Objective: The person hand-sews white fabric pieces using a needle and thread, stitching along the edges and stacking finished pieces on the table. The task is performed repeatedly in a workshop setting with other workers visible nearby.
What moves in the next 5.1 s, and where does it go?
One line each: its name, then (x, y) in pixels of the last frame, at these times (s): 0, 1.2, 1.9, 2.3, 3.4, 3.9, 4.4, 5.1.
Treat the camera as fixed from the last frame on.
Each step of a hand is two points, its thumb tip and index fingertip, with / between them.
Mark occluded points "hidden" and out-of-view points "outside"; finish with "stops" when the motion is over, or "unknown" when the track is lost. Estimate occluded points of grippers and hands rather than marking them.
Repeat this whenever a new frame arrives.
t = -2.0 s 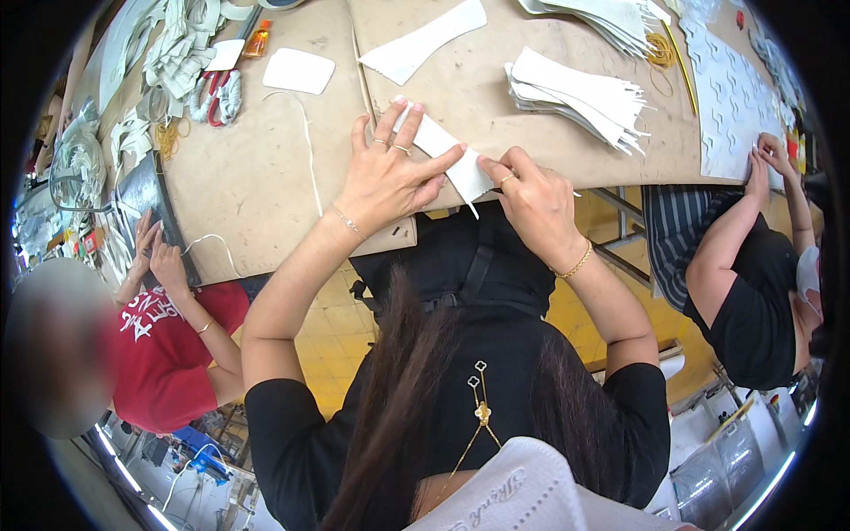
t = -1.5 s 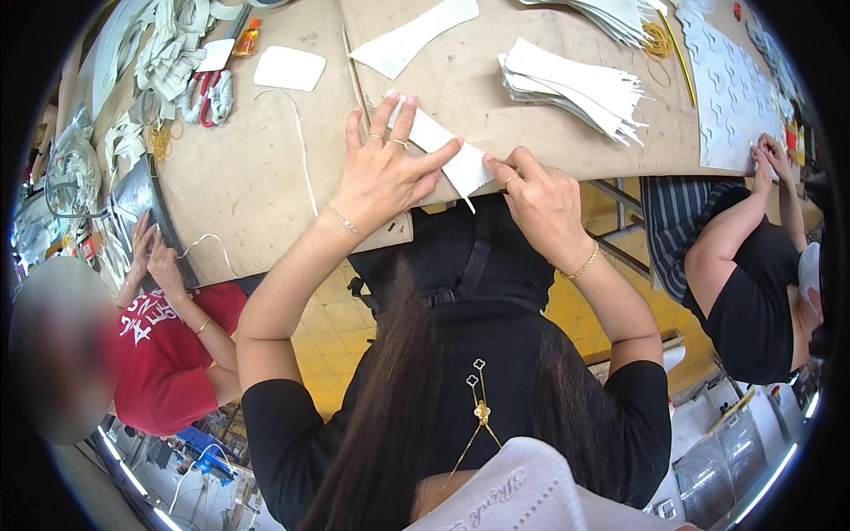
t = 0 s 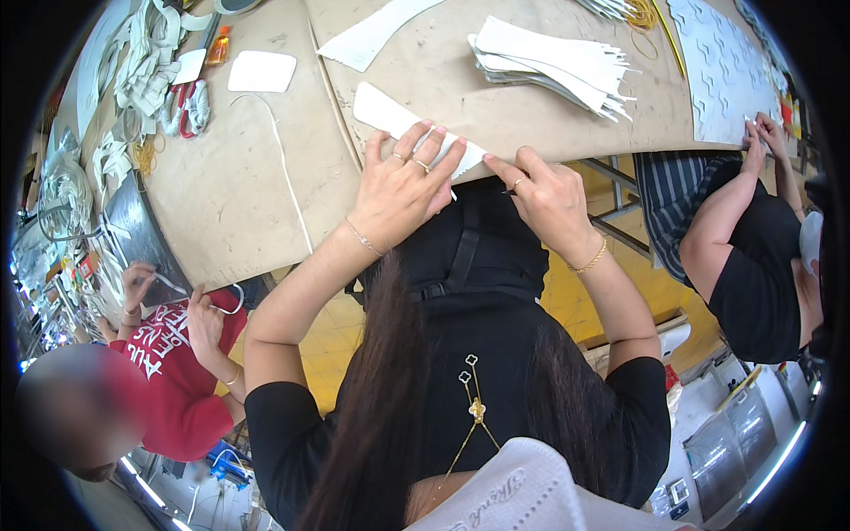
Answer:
white fabric piece: (414, 130) (461, 192) (581, 66) (555, 57) stops
purple thread snips: (510, 190) hidden (617, 192) (557, 159) (324, 15) (267, 12) (399, 213) (747, 171)
thin white tape strip: hidden hidden hidden outside (269, 131) (263, 131) (311, 185) (342, 145)
left hand: (442, 184)/(461, 142) (473, 173)/(471, 164) (540, 95)/(594, 37) (362, 18)/(344, 3) (320, 191)/(318, 198) (328, 212)/(325, 220) (371, 224)/(382, 231) (352, 172)/(343, 175)
right hand: (511, 179)/(492, 160) (515, 163)/(512, 134) (605, 190)/(611, 168) (534, 162)/(535, 119) (332, 25)/(314, 9) (276, 4)/(261, 2) (399, 208)/(330, 208) (726, 146)/(723, 120)

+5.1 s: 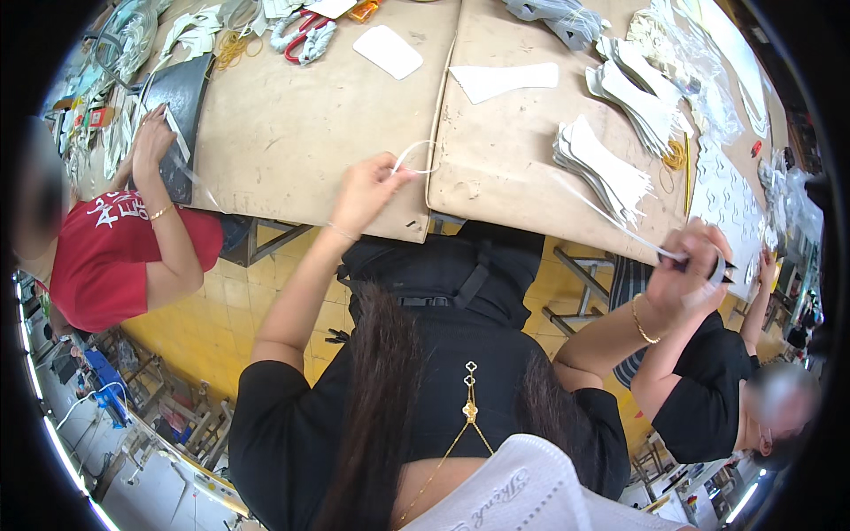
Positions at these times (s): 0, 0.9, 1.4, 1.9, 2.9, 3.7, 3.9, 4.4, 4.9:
white fabric piece: (503, 80) (507, 191) (477, 177) (475, 178) (479, 179) (500, 194) (499, 193) (497, 192) (536, 211)
purple thread snips: (713, 269) (569, 186) (506, 161) (499, 162) (526, 186) (569, 213) (566, 212) (564, 212) (561, 206)
thin white tape strip: (414, 149) (478, 189) (514, 215) (513, 213) (497, 176) (521, 193) (521, 192) (516, 189) (544, 199)
left hand: (406, 174)/(394, 174) (472, 213)/(485, 187) (461, 191)/(466, 172) (459, 194)/(466, 171) (465, 202)/(492, 177) (474, 213)/(504, 186) (476, 214)/(506, 188) (493, 219)/(519, 194) (512, 208)/(535, 198)
right hand: (703, 251)/(706, 235) (572, 253)/(569, 250) (483, 163)/(485, 174) (483, 163)/(483, 175) (510, 188)/(515, 199) (549, 208)/(558, 218) (546, 208)/(556, 214) (548, 209)/(557, 214) (554, 205)/(564, 200)

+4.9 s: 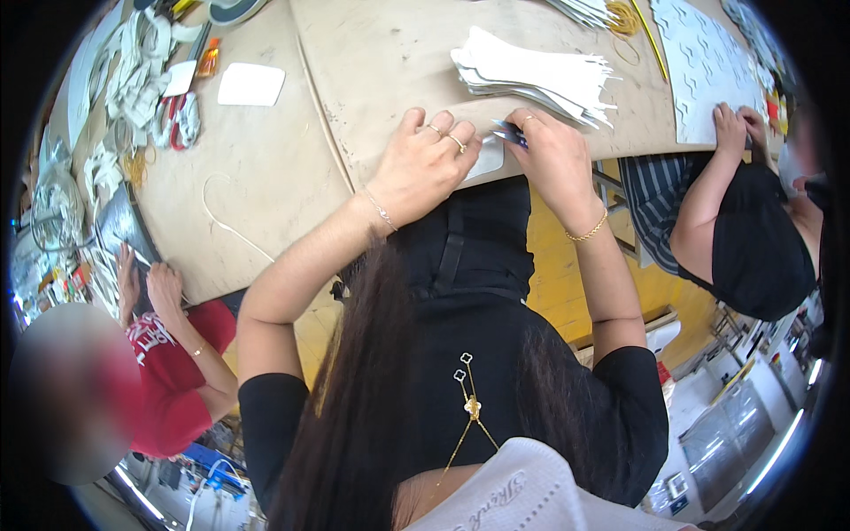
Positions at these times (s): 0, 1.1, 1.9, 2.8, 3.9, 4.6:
white fabric piece: (483, 155) (452, 176) (451, 178) (449, 172) (441, 168) (413, 156)
purple thread snips: (511, 134) (488, 155) (496, 155) (485, 136) (450, 164) (451, 148)
thin white tape strip: (486, 138) (460, 122) (467, 126) (439, 117) (425, 133) (417, 137)
left hand: (459, 162)/(478, 140) (446, 151)/(449, 127) (441, 156)/(455, 133) (417, 155)/(419, 139) (417, 155)/(417, 131) (391, 158)/(399, 120)
right hand: (504, 137)/(513, 126) (502, 149)/(479, 132) (499, 149)/(483, 127) (463, 130)/(459, 110) (454, 162)/(438, 144) (440, 153)/(433, 134)

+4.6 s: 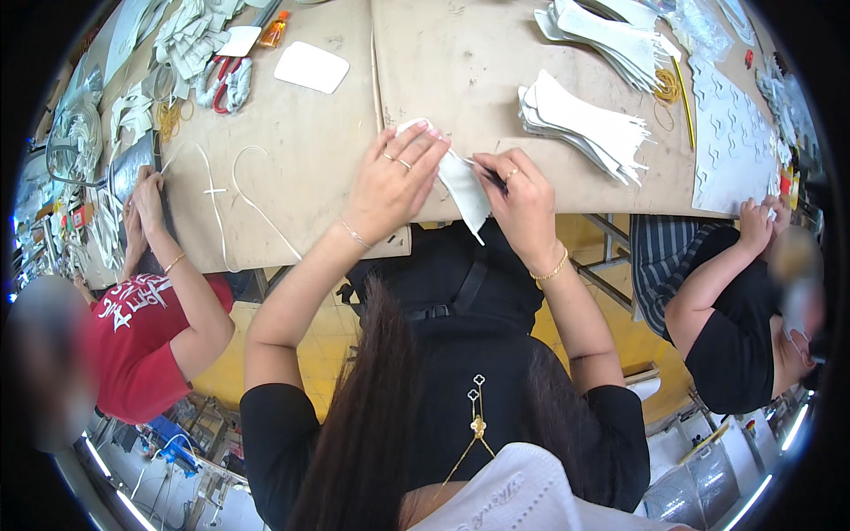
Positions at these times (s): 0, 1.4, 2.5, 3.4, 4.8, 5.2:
white fabric piece: (456, 177) (446, 163) (460, 170) (453, 167) (449, 144) (446, 143)
purple thread snips: (493, 177) (481, 193) hidden (499, 197) (515, 196) (508, 199)
left hand: (433, 174)/(451, 139) (433, 189)/(458, 163) (463, 192)/(467, 167) (455, 187)/(462, 163) (201, 211)/(194, 206) (201, 201)/(203, 205)
right hand: (481, 179)/(480, 160) (493, 190)/(480, 170) (504, 192)/(490, 178) (502, 193)/(493, 178) (508, 186)/(484, 167) (501, 193)/(481, 178)

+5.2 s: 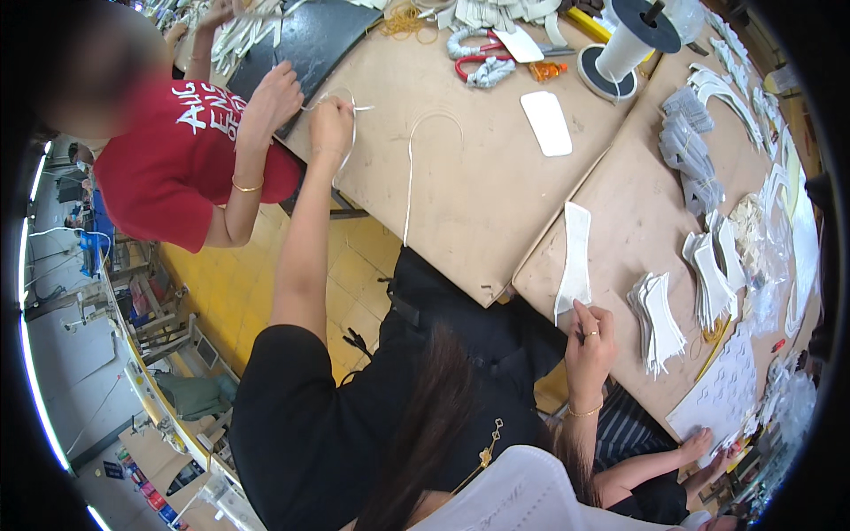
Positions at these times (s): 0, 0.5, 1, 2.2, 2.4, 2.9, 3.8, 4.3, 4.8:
white fabric piece: (575, 259) (574, 261) (582, 276) (566, 251) (566, 251) (566, 246) (566, 245) (575, 262) (572, 241)
purple thread snips: (579, 327) (596, 317) (615, 305) (595, 312) (594, 307) (592, 306) (613, 345) (625, 184) (615, 200)
short white tape piece: (363, 109) (454, 164) (583, 267) (570, 283) (568, 281) (569, 284) hidden hidden hidden
left hand: (353, 103)/(348, 107) (409, 25)/(401, 22) (604, 259)/(600, 259) (549, 291)/(569, 282) (548, 293)/(569, 283) (546, 294)/(581, 280) (535, 295)/(576, 295) (543, 279)/(571, 258) (537, 281)/(551, 270)
right hand: (575, 319)/(577, 300) (575, 325)/(579, 304) (598, 277)/(608, 270) (582, 295)/(576, 302) (582, 292)/(574, 302) (581, 294)/(575, 306) (596, 338)/(612, 335) (611, 191)/(641, 165) (563, 253)/(579, 249)

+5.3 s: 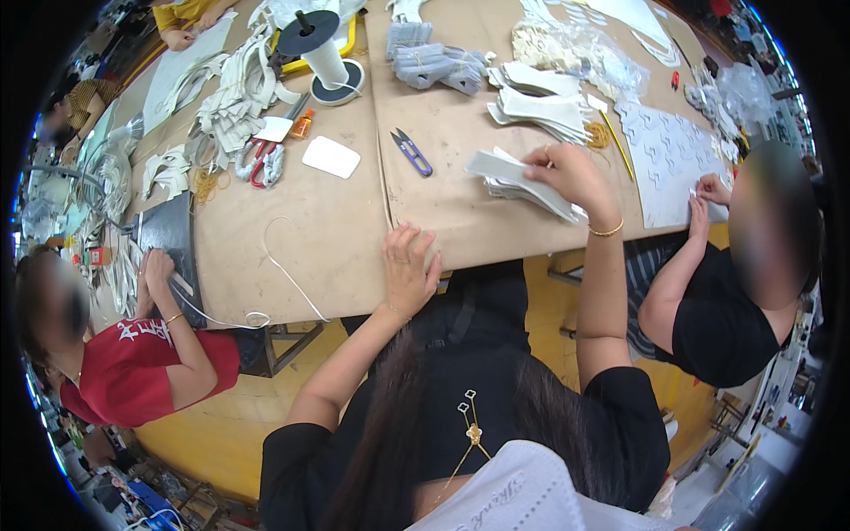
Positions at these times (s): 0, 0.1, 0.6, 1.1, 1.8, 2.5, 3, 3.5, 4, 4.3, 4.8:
purple thread snips: (412, 153) (412, 153) (412, 153) (412, 153) (412, 153) (412, 153) (409, 140) (417, 153) (412, 170) (437, 231) (439, 258)
long curled white strip: (279, 265) (279, 265) (289, 271) (311, 263) (279, 343) hidden hidden hidden hidden hidden hidden
left hand: (436, 257)/(431, 235) (438, 257)/(432, 233) (343, 311)/(337, 312) (346, 330)/(344, 333) (345, 340)/(346, 348) (353, 265)/(346, 241) (381, 249)/(370, 228) (391, 247)/(378, 226) (417, 244)/(415, 233) (459, 290)/(467, 280) (447, 307)/(474, 287)
right hand: (527, 178)/(523, 155) (521, 165)/(515, 126) (430, 213)/(406, 186) (444, 248)/(425, 230) (473, 234)/(462, 213) (555, 222)/(553, 209) (402, 170)/(403, 138) (422, 162)/(415, 144) (415, 183)/(404, 172) (428, 257)/(423, 250) (431, 283)/(428, 275)

